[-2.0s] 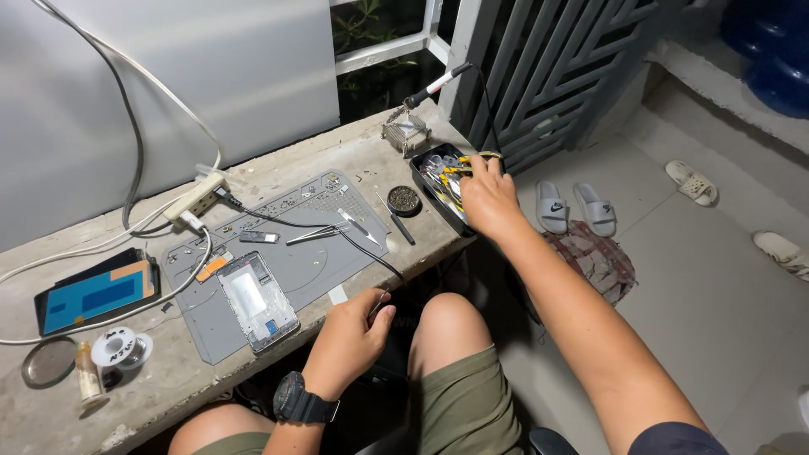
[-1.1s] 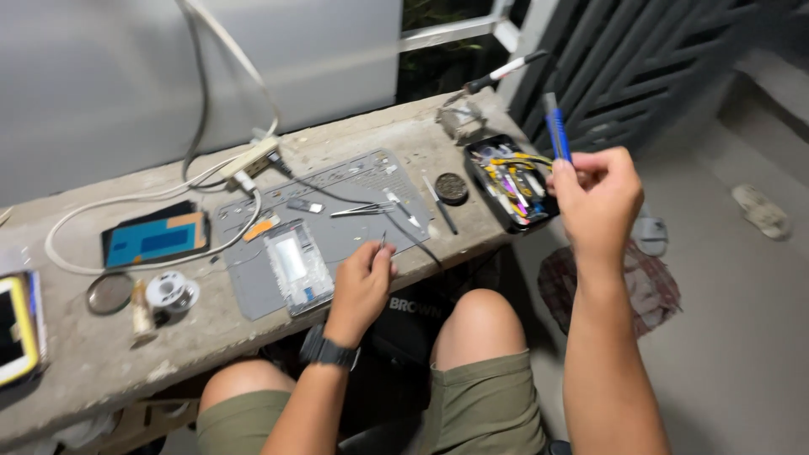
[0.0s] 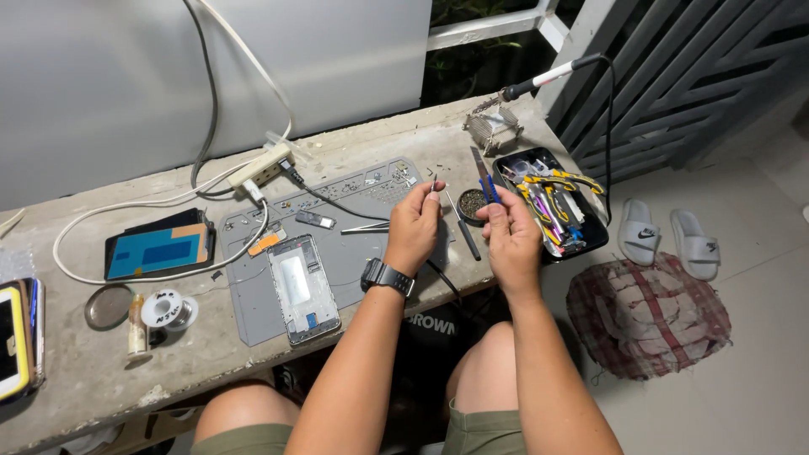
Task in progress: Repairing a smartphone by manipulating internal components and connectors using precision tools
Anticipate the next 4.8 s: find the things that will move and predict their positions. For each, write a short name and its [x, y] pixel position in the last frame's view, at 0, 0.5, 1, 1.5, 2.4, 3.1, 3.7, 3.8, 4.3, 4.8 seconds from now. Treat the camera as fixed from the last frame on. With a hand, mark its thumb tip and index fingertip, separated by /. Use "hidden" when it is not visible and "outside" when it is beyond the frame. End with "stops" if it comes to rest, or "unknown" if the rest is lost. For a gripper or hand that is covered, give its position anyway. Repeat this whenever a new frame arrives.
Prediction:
blue utility knife: [489, 187] [463, 207] [464, 205] [471, 204] [477, 214] [462, 216] [547, 195] [551, 204] [552, 227] [552, 227]
left hand: [431, 197]/[444, 185] [454, 200]/[452, 183] [451, 196]/[447, 201] [457, 198]/[448, 206] [432, 187]/[434, 196] [415, 192]/[429, 195] [420, 192]/[434, 197] [419, 190]/[435, 194] [431, 193]/[439, 191] [442, 197]/[452, 201]
right hand: [495, 203]/[491, 190] [472, 218]/[467, 196] [471, 216]/[466, 194] [475, 218]/[469, 195] [475, 218]/[482, 199] [479, 233]/[476, 205] [555, 220]/[556, 191] [564, 228]/[564, 202] [448, 190]/[447, 180] [456, 188]/[451, 186]

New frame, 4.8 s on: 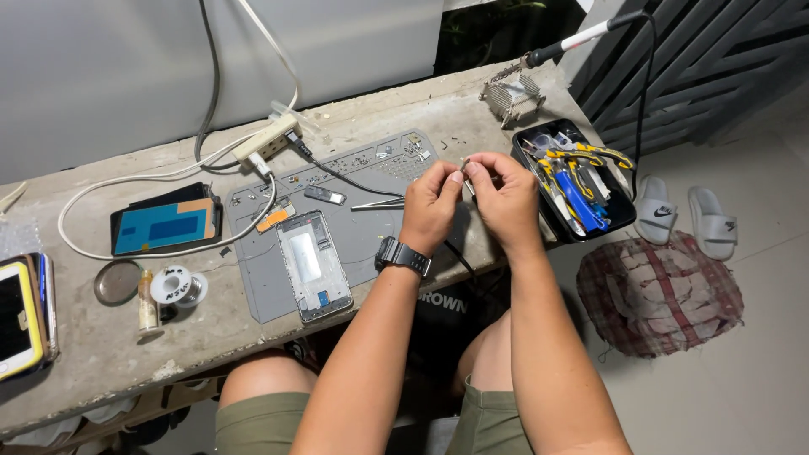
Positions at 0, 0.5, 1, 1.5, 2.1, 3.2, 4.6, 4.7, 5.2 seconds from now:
black cable with stripped wire ends: [458, 254] [456, 254] [457, 256] [455, 256] [456, 258] [451, 255] [426, 263] [425, 268] [419, 258]
left hand: [456, 173]/[466, 178] [453, 174]/[466, 183] [458, 170]/[469, 175] [439, 166]/[453, 171] [450, 169]/[459, 177] [434, 165]/[443, 160] [336, 315]/[308, 263] [334, 313]/[303, 261] [340, 278]/[306, 226]
right hand: [472, 164]/[467, 162] [475, 168]/[473, 168] [484, 171]/[480, 170] [525, 163]/[515, 193] [460, 162]/[448, 162] [503, 164]/[491, 161] [364, 264]/[360, 246] [357, 257]/[353, 249] [327, 253]/[326, 246]

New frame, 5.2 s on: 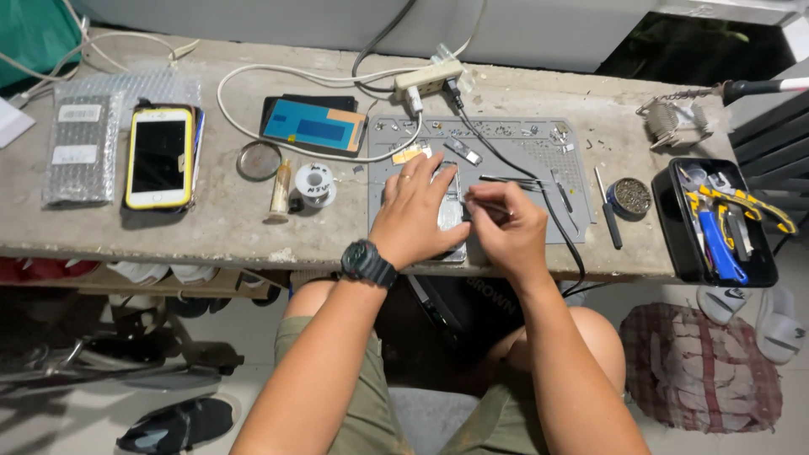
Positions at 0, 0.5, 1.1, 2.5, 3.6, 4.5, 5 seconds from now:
black cable with stripped wire ends: [565, 238] [559, 228] [553, 225] [558, 231] stops

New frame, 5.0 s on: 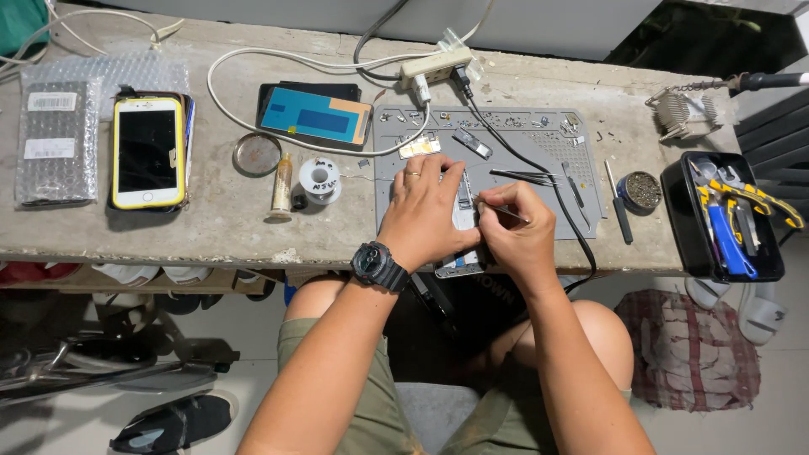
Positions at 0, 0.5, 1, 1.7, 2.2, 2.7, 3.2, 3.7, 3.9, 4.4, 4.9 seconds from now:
black cable with stripped wire ends: [576, 231] [578, 232] [579, 234] [579, 234] [580, 234] [588, 248] [589, 248] [587, 246] stops
right hand: [484, 204]/[489, 204] [487, 206]/[494, 205] [486, 208]/[485, 211] [487, 208]/[487, 210] [486, 203]/[488, 205] [500, 203]/[512, 201] [503, 211]/[495, 198] [499, 208]/[492, 203] [498, 207]/[489, 202] [501, 197]/[493, 197] [497, 204]/[492, 200]

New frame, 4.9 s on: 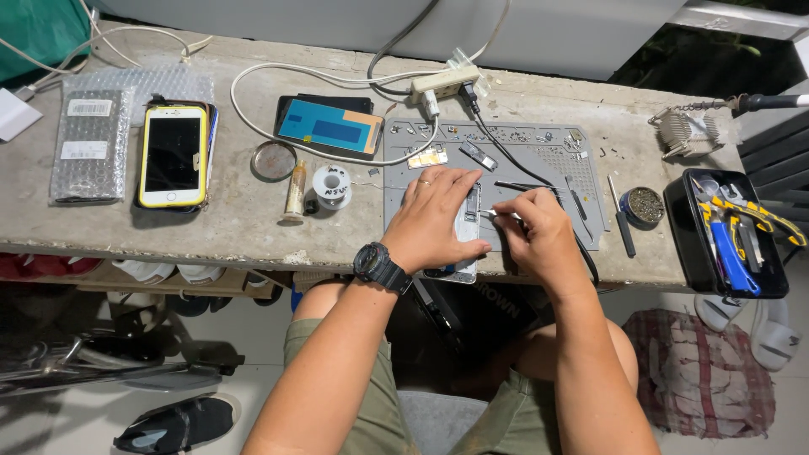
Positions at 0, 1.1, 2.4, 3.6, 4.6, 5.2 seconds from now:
black cable with stripped wire ends: [585, 254] [585, 255] [588, 258] [553, 190] stops

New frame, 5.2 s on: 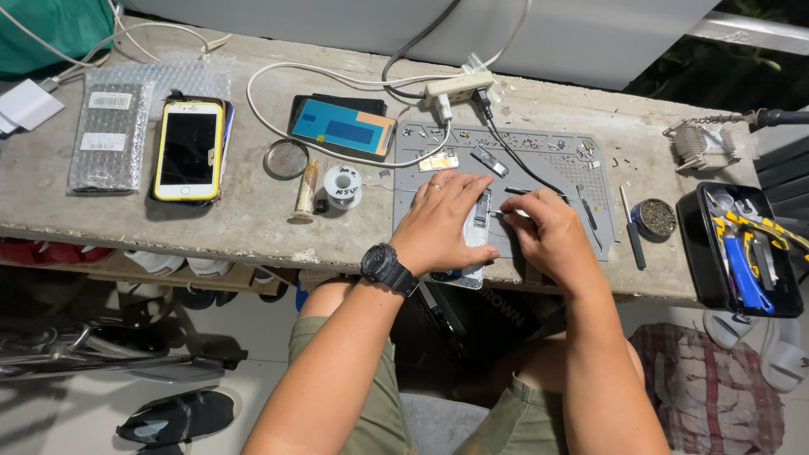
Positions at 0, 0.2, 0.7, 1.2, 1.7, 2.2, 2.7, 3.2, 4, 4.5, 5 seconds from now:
black cable with stripped wire ends: [562, 196] [563, 196] [563, 195] [563, 196] [563, 196] [548, 183] [591, 255] [596, 261] [567, 195] [609, 275] [603, 268]
left hand: [492, 257]/[490, 181] [492, 256]/[490, 180] [492, 256]/[490, 180] [492, 257]/[490, 180] [492, 256]/[490, 180] [490, 242]/[493, 188] [483, 218]/[490, 215] [485, 218]/[490, 216] [400, 165]/[413, 168] [498, 217]/[510, 201] [499, 223]/[505, 222]
right hand: [507, 219]/[502, 210] [510, 215]/[503, 211] [507, 219]/[500, 210] [504, 220]/[501, 206] [502, 220]/[500, 209] [513, 209]/[510, 202] [497, 222]/[491, 217] [501, 227]/[503, 229] [534, 226]/[533, 231] [518, 216]/[508, 216] [508, 232]/[498, 230]

